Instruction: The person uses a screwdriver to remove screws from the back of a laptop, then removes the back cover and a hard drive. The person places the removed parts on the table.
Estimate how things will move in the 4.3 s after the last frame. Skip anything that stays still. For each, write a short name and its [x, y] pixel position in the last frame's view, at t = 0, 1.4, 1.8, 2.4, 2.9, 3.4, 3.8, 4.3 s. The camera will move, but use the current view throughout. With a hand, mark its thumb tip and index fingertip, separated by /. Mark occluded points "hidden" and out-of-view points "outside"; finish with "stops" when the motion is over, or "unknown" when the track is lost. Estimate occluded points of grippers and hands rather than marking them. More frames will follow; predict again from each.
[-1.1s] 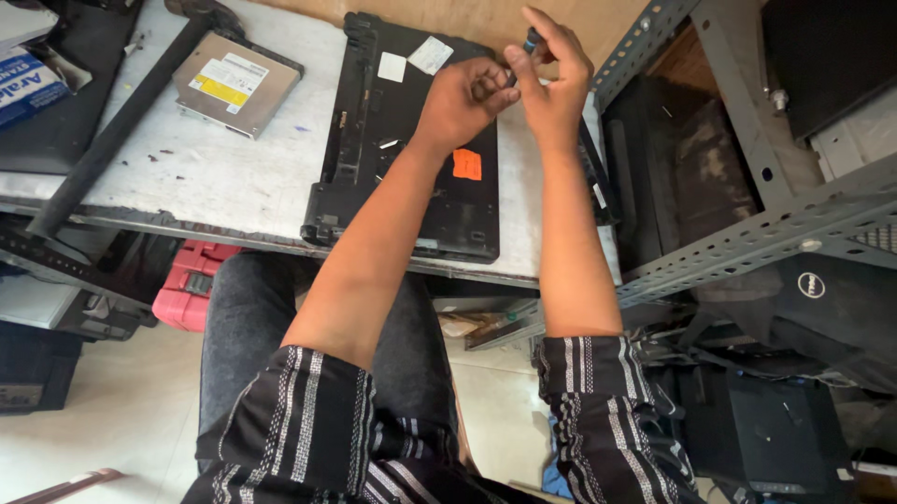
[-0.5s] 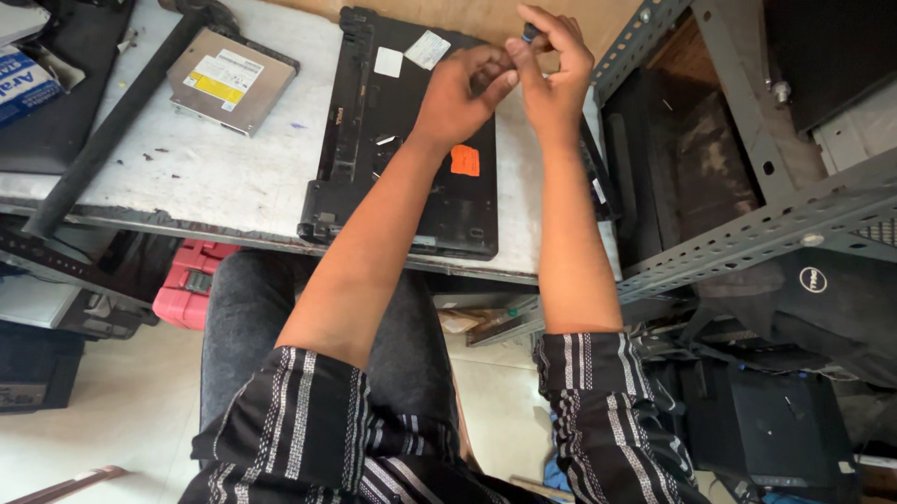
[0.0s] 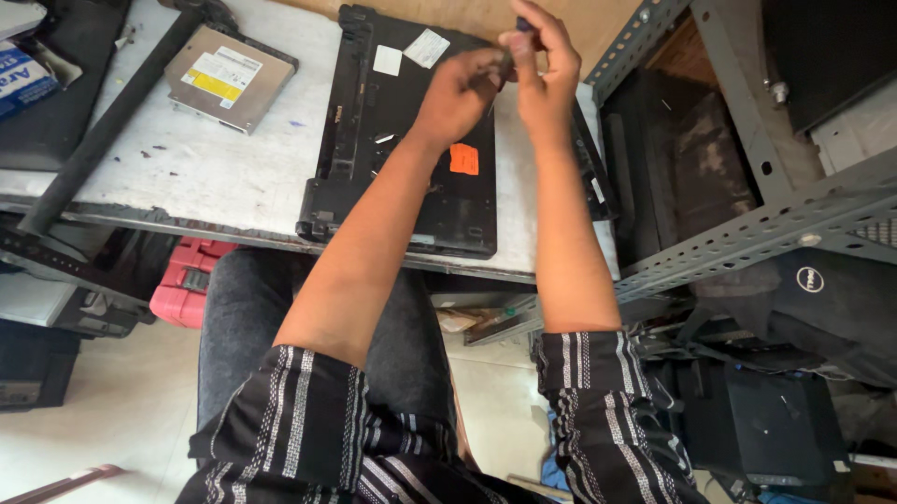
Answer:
blue and gray precision screwdriver: [516, 45] [553, 117] [542, 161] [542, 158] [524, 158] [520, 163] stops
left hand: [497, 79]/[510, 64] [509, 164]/[518, 144] [501, 162]/[506, 146] [495, 154]/[503, 142] [496, 152]/[505, 139] [501, 147]/[505, 137] [501, 148]/[501, 138] [505, 119]/[496, 118]
right hand: [511, 37]/[514, 7] [564, 91]/[571, 74] [546, 143]/[575, 117] [524, 132]/[571, 118] [528, 136]/[550, 112] [514, 142]/[546, 119] [523, 144]/[553, 156] [532, 140]/[549, 133]

